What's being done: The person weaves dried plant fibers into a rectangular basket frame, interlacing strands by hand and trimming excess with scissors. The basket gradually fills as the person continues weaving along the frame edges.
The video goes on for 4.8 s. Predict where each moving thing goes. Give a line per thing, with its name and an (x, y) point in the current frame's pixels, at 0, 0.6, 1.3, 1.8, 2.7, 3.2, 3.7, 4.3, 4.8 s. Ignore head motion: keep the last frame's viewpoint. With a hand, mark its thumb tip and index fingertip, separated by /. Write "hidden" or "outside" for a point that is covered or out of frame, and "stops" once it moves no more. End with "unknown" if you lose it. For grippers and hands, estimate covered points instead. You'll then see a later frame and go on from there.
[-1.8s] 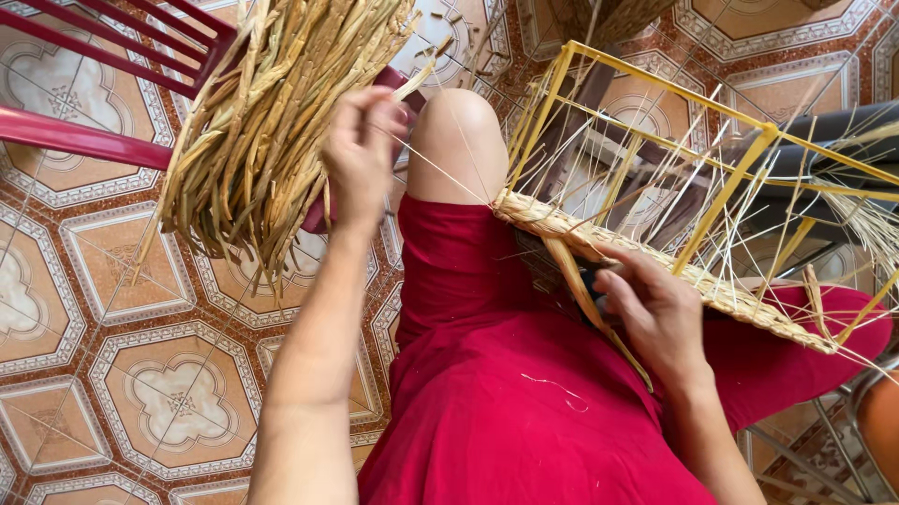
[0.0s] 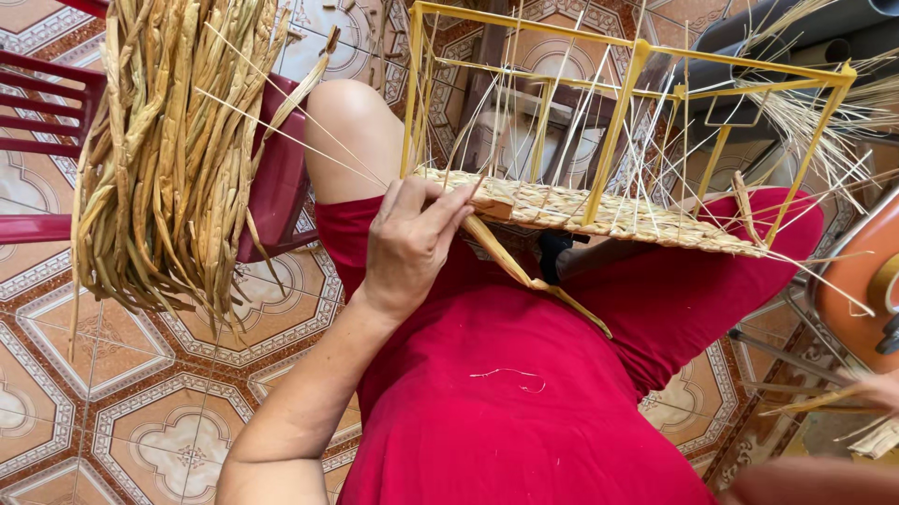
shorter dried fiber strand: (541, 285) (504, 255) (493, 238) (485, 227) (571, 220) (625, 216) (611, 168) (525, 256) (566, 304)
long dried fiber strand: hidden (694, 295) (695, 303) (681, 304) (679, 316) (702, 342) (553, 265) (591, 331) (649, 85)
left hand: (470, 209)/(472, 180) (458, 215)/(457, 207) (459, 227)/(456, 218) (472, 193)/(462, 185) (483, 203)/(493, 191) (486, 213)/(485, 198) (485, 204)/(479, 193) (482, 187)/(484, 178) (501, 200)/(496, 193)
right hand: (820, 246)/(818, 185) (500, 215)/(504, 191) (476, 217)/(483, 176) (498, 239)/(511, 228) (506, 210)/(513, 202) (531, 231)/(512, 208) (490, 189)/(487, 151) (574, 216)/(567, 210) (591, 192)/(586, 157)

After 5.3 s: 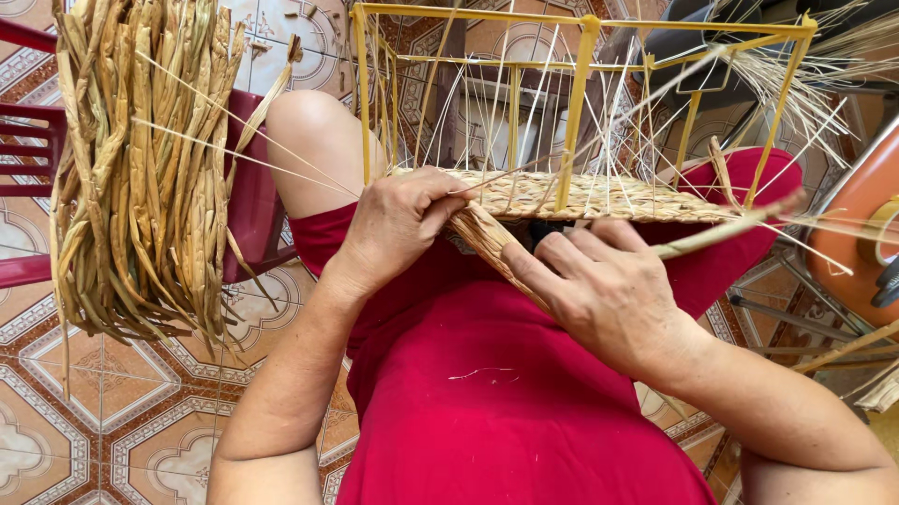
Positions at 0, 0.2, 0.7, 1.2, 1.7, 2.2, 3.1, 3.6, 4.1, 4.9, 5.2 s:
shorter dried fiber strand: (503, 255) (559, 315) (582, 226) (629, 235) (622, 256) (502, 243) (545, 281) (706, 284) (661, 290) (629, 121) (609, 195)
long dried fiber strand: (695, 241) (716, 260) (481, 242) (733, 283) (670, 210) (689, 213) (744, 227) (749, 208) (752, 184) (698, 224) (690, 224)
left hand: (466, 198)/(468, 185) (463, 215)/(484, 201) (470, 209)/(449, 192) (470, 194)/(473, 197) (468, 203)/(464, 191) (466, 184)/(472, 180) (459, 201)/(448, 189) (507, 241)/(512, 208) (492, 209)/(491, 202) (514, 197)/(508, 188) (513, 201)/(509, 195)
right hand: (544, 260)/(513, 238) (580, 240)/(533, 219) (496, 267)/(497, 244) (501, 235)/(498, 214) (516, 227)/(505, 192) (533, 216)/(524, 210) (576, 237)/(593, 231) (566, 240)/(561, 222) (526, 209)/(535, 194) (538, 209)/(532, 181) (551, 225)/(562, 192)

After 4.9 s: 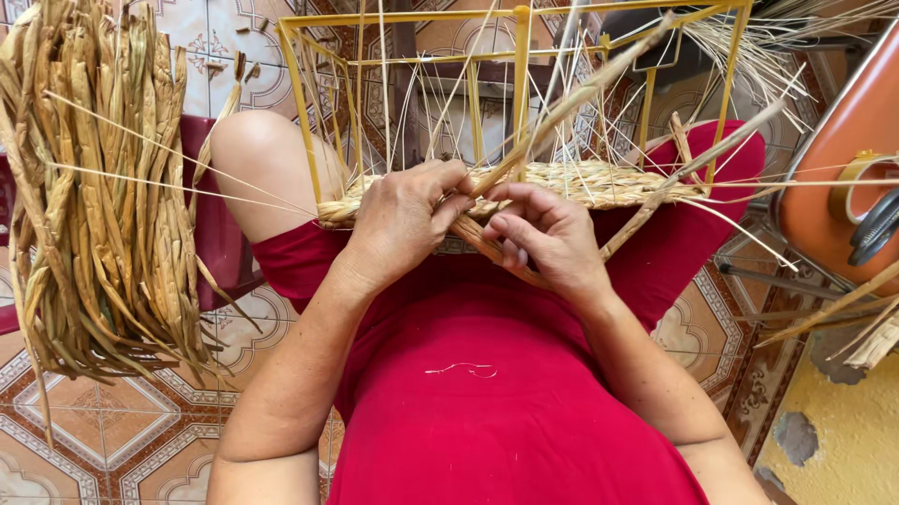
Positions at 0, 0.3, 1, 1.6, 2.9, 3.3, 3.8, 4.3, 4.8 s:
shorter dried fiber strand: (569, 105) (562, 183) (609, 245) (590, 209) (517, 232) (590, 236) (515, 89) (500, 99) (548, 94)
long dried fiber strand: (653, 201) (645, 201) (645, 218) (672, 154) (692, 285) (707, 274) (672, 301) (664, 279) (668, 265)
left hand: (468, 197)/(460, 189) (469, 201)/(464, 195) (473, 197)/(464, 182) (483, 200)/(470, 185) (500, 219)/(499, 197) (497, 220)/(508, 187) (507, 197)/(495, 188) (505, 184)/(497, 180) (476, 188)/(468, 151)
right hand: (494, 207)/(486, 179) (507, 221)/(513, 186) (566, 292)/(568, 259) (658, 323)/(652, 292) (530, 215)/(536, 202) (596, 273)/(578, 243) (500, 164)/(520, 144) (514, 130)/(532, 92) (554, 125)/(563, 115)

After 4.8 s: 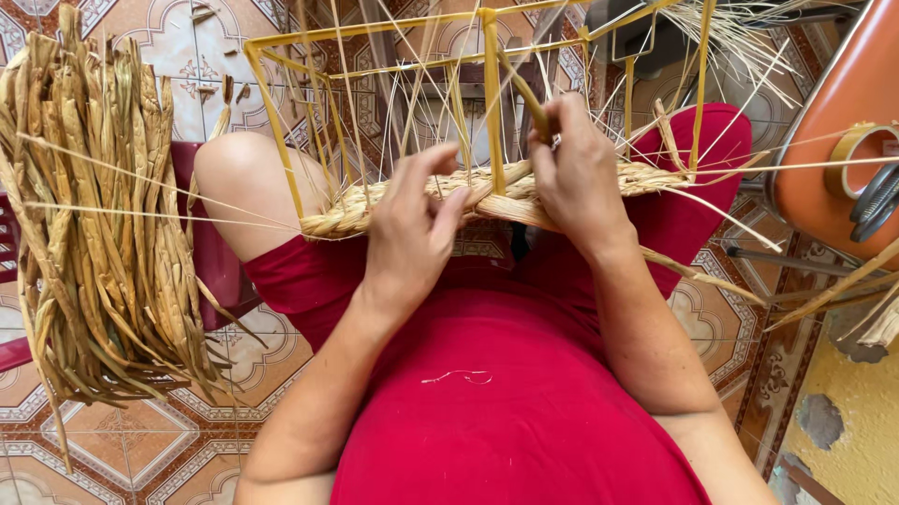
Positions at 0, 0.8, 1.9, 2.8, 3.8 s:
shorter dried fiber strand: (527, 95) (599, 212) (520, 274) (565, 277) (556, 270)
long dried fiber strand: (660, 261) (586, 257) (700, 347) (699, 267) (739, 286)
left hand: (459, 195)/(448, 159) (471, 218)/(477, 189) (496, 221)/(506, 207) (505, 213)/(512, 192) (529, 211)/(536, 188)
right hand: (535, 126)/(543, 115) (584, 248)/(583, 216) (510, 191)/(517, 190) (586, 188)/(590, 186) (580, 214)/(582, 196)

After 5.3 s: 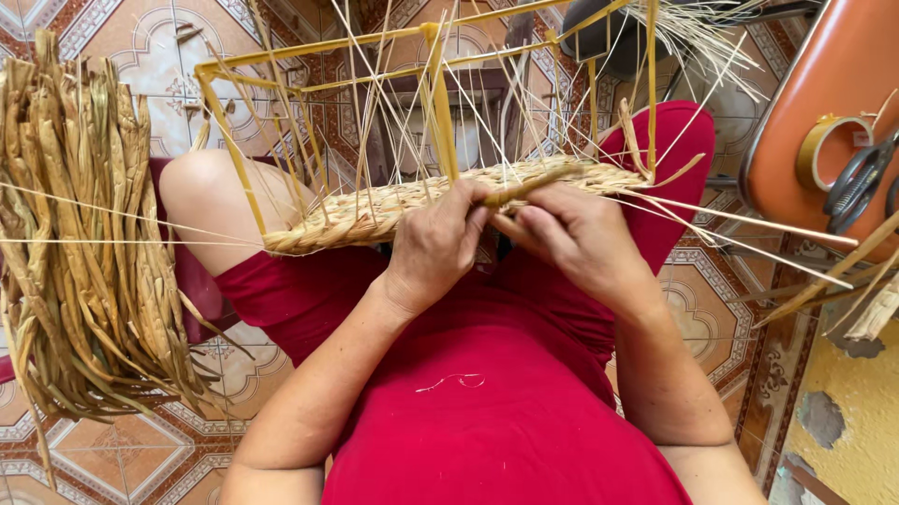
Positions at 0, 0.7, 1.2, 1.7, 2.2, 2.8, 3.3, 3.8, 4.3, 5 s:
shorter dried fiber strand: (531, 184) (521, 133) (551, 188) (572, 194) (553, 225) (557, 236) (559, 243) (574, 244) (551, 208) (555, 221)
long dried fiber strand: (517, 234) (493, 220) (522, 239) (539, 254) (667, 173) (611, 340) (714, 244) (712, 279) (695, 217) (600, 96)
left hand: (487, 205)/(484, 192) (488, 183)/(487, 174) (502, 199)/(508, 176) (500, 186)/(504, 180) (514, 187)/(506, 183) (510, 204)/(523, 190) (534, 177)/(535, 170) (551, 215)/(556, 191) (543, 217)/(547, 188) (521, 222)/(547, 201)
right hand: (531, 210)/(517, 185) (525, 232)/(511, 229) (533, 187)/(545, 179) (549, 240)/(542, 228) (591, 222)/(571, 200) (535, 191)/(534, 182) (552, 198)/(568, 163) (574, 185)/(584, 173) (581, 218)/(583, 200) (577, 191)/(559, 195)

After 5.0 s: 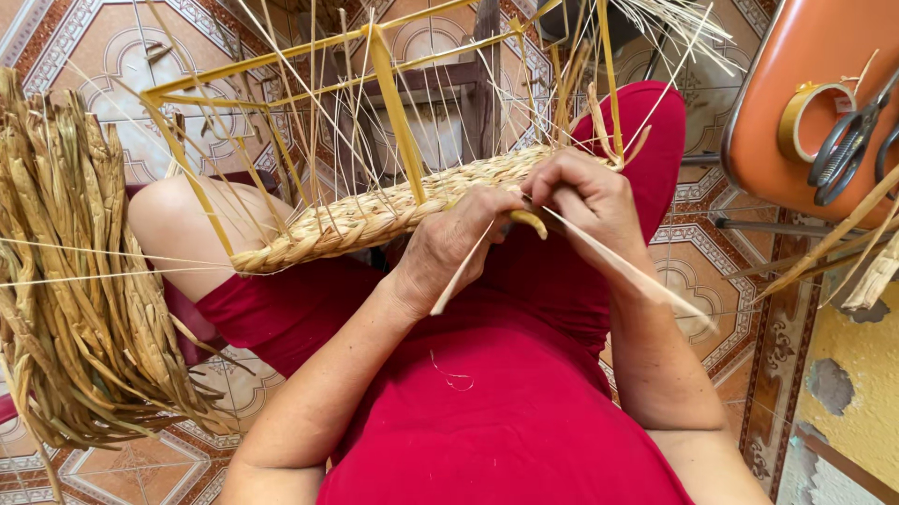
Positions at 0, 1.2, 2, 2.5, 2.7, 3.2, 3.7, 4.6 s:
rectangular yellow basket frame with woven base: (396, 126) (347, 163) (381, 155) (383, 154) (383, 154) (383, 154) (384, 154) (390, 155)
long dried fiber strand: (566, 91) (552, 256) (552, 256) (552, 256) (552, 256) (552, 256) (591, 291) hidden
golden dried fiber strand: hidden hidden (75, 321) outside (327, 304) (616, 321) (803, 347) (709, 277)
left hand: (495, 224)/(517, 201) (372, 263)/(368, 247) (95, 296)/(72, 304) outside (141, 389)/(174, 378) (464, 358)/(471, 330) (506, 221)/(519, 196) (505, 241)/(502, 241)
right hand: (551, 188)/(533, 194) (651, 176)/(646, 160) (591, 167)/(591, 140) unknown

